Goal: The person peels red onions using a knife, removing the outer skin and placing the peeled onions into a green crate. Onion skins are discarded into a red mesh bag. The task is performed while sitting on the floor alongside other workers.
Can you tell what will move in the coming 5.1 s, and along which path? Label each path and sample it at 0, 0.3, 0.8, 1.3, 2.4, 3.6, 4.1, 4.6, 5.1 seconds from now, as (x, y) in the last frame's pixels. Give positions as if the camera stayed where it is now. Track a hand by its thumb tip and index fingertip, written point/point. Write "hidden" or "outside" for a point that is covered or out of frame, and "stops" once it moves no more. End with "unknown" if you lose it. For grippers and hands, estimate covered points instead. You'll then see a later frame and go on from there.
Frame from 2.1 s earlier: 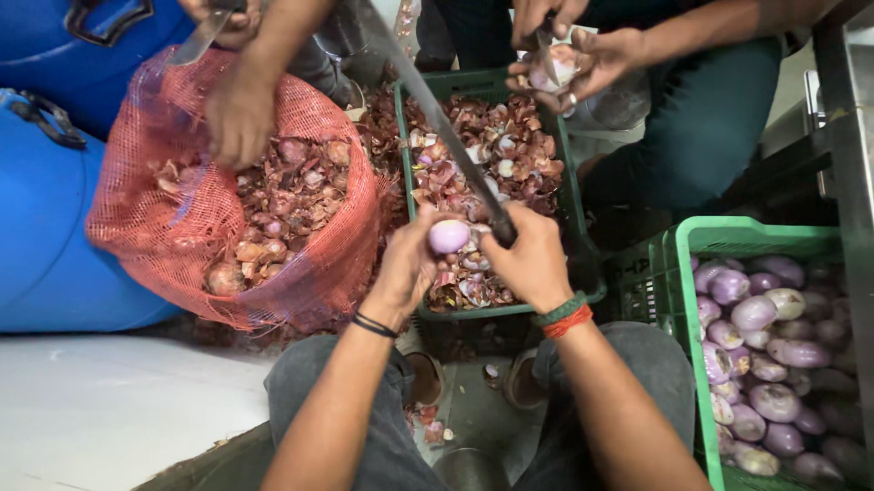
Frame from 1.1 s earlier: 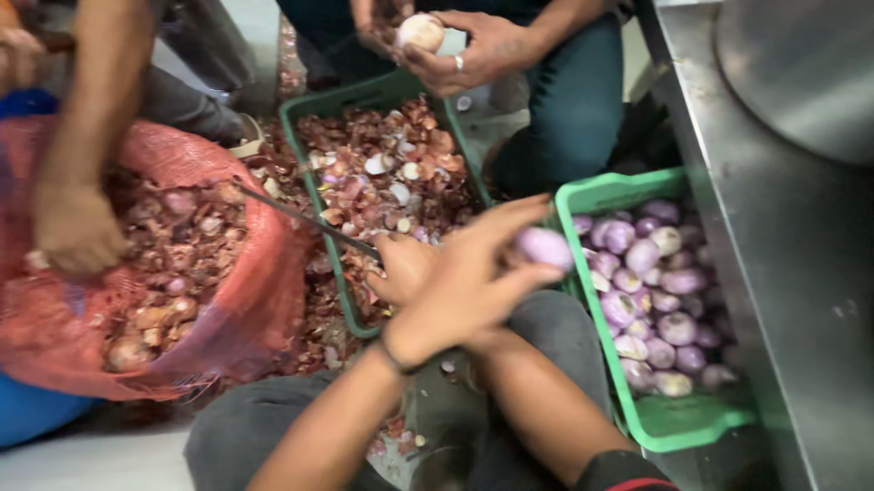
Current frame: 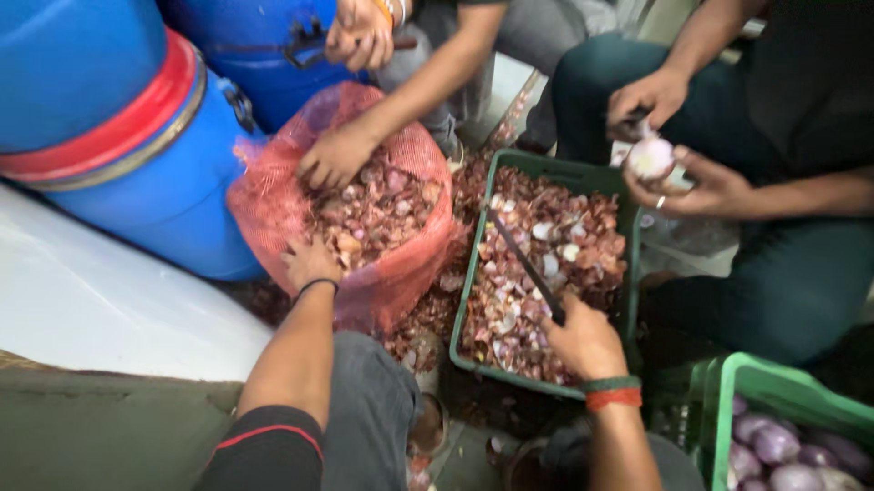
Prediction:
long steel knife: (527, 267) (524, 264) (523, 258) (533, 213) (514, 218) (497, 207) (492, 206) (500, 201) (510, 197)
large red onion: hidden hidden (370, 196) (496, 273) (497, 293) (484, 278) (495, 290) (516, 285) (510, 307)
left hand: (326, 254)/(315, 237) (332, 253)/(328, 232) (387, 213)/(369, 180) (479, 235)/(514, 251) (485, 257)/(507, 269) (460, 248)/(487, 251) (468, 256)/(497, 260) (494, 247)/(509, 246) (514, 258)/(506, 274)
right hand: (539, 314)/(556, 301) (534, 314)/(552, 309) (537, 306)/(549, 297) (533, 299)/(546, 258) (529, 313)/(537, 270) (501, 310)/(529, 268) (497, 311)/(525, 272) (516, 308)/(564, 258) (553, 306)/(563, 266)

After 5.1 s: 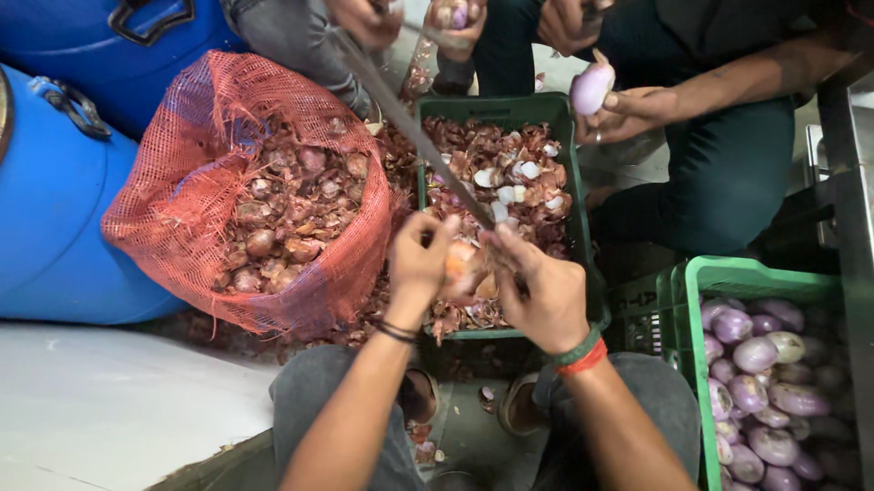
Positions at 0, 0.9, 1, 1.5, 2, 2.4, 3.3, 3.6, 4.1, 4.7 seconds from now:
long steel knife: (430, 153) (474, 227) (477, 233) (491, 257) (457, 209) (420, 150) (416, 153) (459, 127) (466, 137) (425, 154)
large red onion: (460, 267) hidden hidden hidden (421, 261) (417, 254) (411, 225) (456, 255) (448, 245) (463, 251)
left hand: (451, 214)/(447, 232) (474, 392)/(466, 378) (489, 402)/(471, 381) (505, 419)/(494, 402) (403, 239)/(430, 233) (383, 222)/(425, 221) (383, 199)/(421, 195) (458, 235)/(458, 217) (434, 217)/(467, 203) (453, 232)/(475, 226)
right hand: (507, 264)/(511, 222) (524, 288)/(510, 245) (523, 287)/(509, 243) (521, 301)/(524, 290) (496, 272)/(495, 250) (463, 266)/(461, 216) (469, 280)/(477, 224) (472, 264)/(488, 239) (493, 258)/(513, 235) (493, 266)/(507, 244)

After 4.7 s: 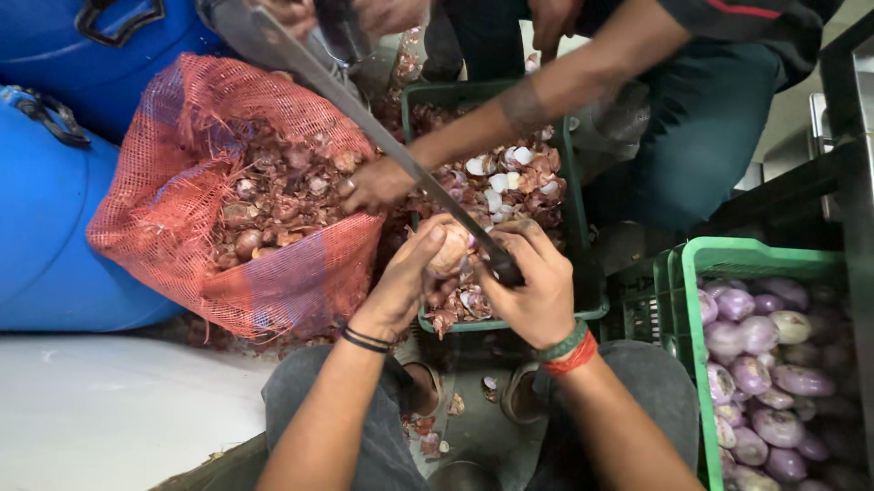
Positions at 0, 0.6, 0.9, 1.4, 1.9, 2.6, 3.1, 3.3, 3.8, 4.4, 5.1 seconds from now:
long steel knife: (399, 153) (489, 127) (426, 138) (386, 155) (405, 155) (454, 138) (386, 165) (392, 185) (516, 127) (492, 135) (462, 145)
left hand: (436, 230)/(461, 222) (430, 221)/(463, 220) (423, 222)/(441, 203) (444, 242)/(445, 211) (419, 226)/(455, 231) (415, 222)/(458, 226) (436, 247)/(451, 214) (450, 259)/(456, 215) (467, 263)/(455, 205) (486, 280)/(451, 212) (472, 271)/(459, 220)
right hand: (478, 263)/(490, 239) (495, 241)/(515, 230) (481, 247)/(480, 235) (473, 257)/(477, 260) (471, 253)/(481, 255) (500, 236)/(515, 230) (470, 270)/(478, 258) (470, 270)/(477, 252) (501, 231)/(507, 224) (487, 257)/(492, 243) (486, 257)/(488, 228)

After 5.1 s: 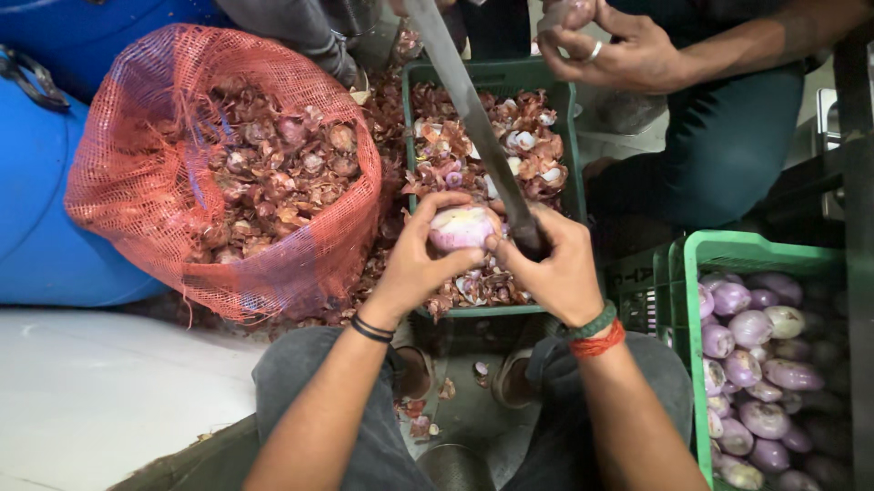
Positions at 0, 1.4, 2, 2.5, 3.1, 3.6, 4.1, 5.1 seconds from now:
long steel knife: (475, 123) (397, 155) (465, 126) (482, 116) (518, 111) (476, 123) (425, 147) (471, 129)
large red onion: (464, 229) (441, 216) (459, 224) (464, 239) (467, 244) (459, 228) (458, 223) (452, 250)
left hand: (478, 255)/(466, 202) (404, 203)/(433, 184) (441, 219)/(458, 200) (458, 238)/(474, 217) (465, 245)/(478, 225) (465, 226)/(464, 208) (474, 224)/(458, 207) (455, 220)/(457, 229)
right hand: (494, 242)/(498, 211) (473, 252)/(475, 246) (487, 232)/(501, 219) (519, 217)/(534, 214) (524, 215)/(535, 212) (480, 243)/(489, 215) (484, 234)/(502, 226) (478, 261)/(479, 249)

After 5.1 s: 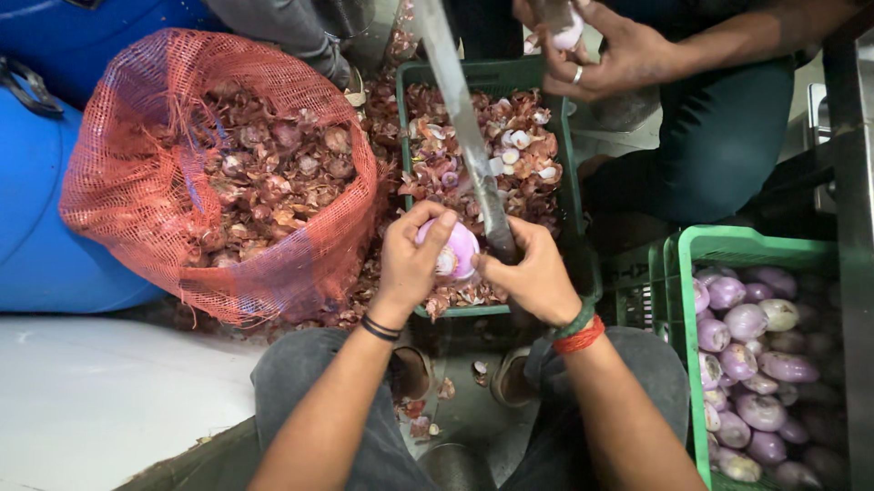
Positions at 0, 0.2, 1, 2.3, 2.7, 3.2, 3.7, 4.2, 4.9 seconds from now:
long steel knife: (467, 130) (492, 119) (453, 133) (428, 192) (497, 123) (513, 113) (473, 131) (537, 106) (392, 147)
large red onion: (449, 250) (435, 239) (444, 220) (451, 224) (445, 221) (453, 231) (451, 233) (477, 265) (455, 221)
left hand: (452, 220)/(454, 228) (403, 198)/(434, 214) (428, 209)/(435, 193) (464, 244)/(445, 189) (455, 235)/(439, 182) (451, 240)/(447, 190) (472, 252)/(456, 201) (482, 270)/(483, 225) (451, 220)/(458, 200)
right hand: (475, 260)/(476, 248) (484, 240)/(487, 237) (475, 244)/(496, 226) (482, 239)/(494, 230) (498, 232)/(504, 213) (513, 216)/(527, 215) (481, 248)/(480, 222) (514, 210)/(516, 204) (473, 244)/(477, 240)

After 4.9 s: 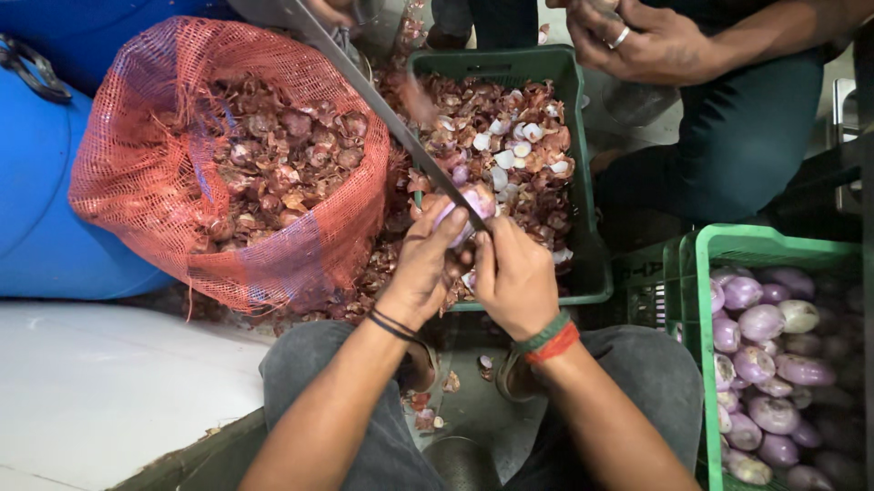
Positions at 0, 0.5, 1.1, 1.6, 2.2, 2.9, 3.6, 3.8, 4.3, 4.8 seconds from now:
long steel knife: (403, 136) (489, 113) (506, 116) (580, 99) (419, 153) (394, 149) (399, 152) (396, 151) (402, 138) (432, 113)
large red onion: (464, 214) (468, 223) (465, 216) (466, 223) (738, 302) hidden hidden hidden hidden hidden
small unpeeled red onion: hidden hidden hidden hidden hidden hidden hidden hidden (320, 185) (434, 224)
left hand: (461, 213)/(468, 192) (471, 223)/(473, 200) (470, 229)/(470, 187) (446, 222)/(465, 203) (744, 359)/(731, 243) (236, 163)/(236, 158) (281, 187)/(279, 152) (279, 190)/(281, 170) (315, 161)/(315, 168) (408, 185)/(439, 187)
right hand: (483, 238)/(487, 234) (502, 214)/(517, 201) (492, 240)/(505, 193) (546, 203)/(552, 189) (472, 228)/(493, 198) (475, 241)/(496, 196) (469, 242)/(481, 213) (471, 243)/(473, 214) (450, 236)/(447, 191) (461, 248)/(464, 199)

